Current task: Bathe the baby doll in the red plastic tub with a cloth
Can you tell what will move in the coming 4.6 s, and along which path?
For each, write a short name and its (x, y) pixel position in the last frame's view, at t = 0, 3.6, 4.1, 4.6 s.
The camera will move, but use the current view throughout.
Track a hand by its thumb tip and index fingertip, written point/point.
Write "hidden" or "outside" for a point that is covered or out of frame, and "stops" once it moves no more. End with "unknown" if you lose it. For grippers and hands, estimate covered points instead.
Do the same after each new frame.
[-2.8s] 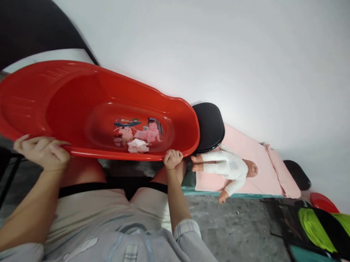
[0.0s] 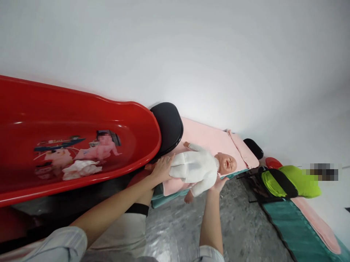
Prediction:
baby doll with white body: (196, 167) hidden hidden (72, 144)
pale pink washcloth: (81, 170) (96, 172) (137, 141) (126, 135)
right hand: (231, 176)/(211, 164) (85, 160)/(87, 158) (137, 141)/(137, 136) (125, 130)/(123, 132)

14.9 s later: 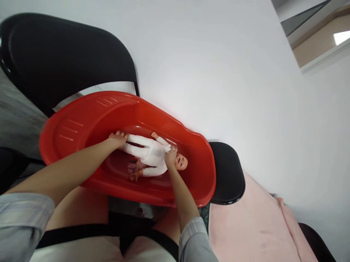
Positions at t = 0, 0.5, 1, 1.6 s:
pale pink washcloth: (168, 149) (137, 144) (154, 149) (148, 156)
right hand: (168, 152)/(170, 145) (137, 149)/(136, 139) (155, 154)/(151, 143) (150, 160)/(152, 151)

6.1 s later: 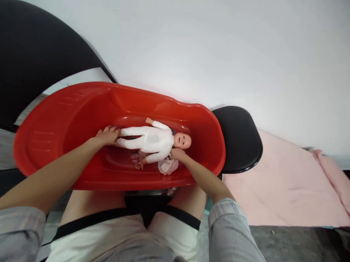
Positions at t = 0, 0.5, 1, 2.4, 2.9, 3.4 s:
baby doll with white body: (153, 140) (154, 139) (154, 138) (152, 140) (153, 134) (153, 132)

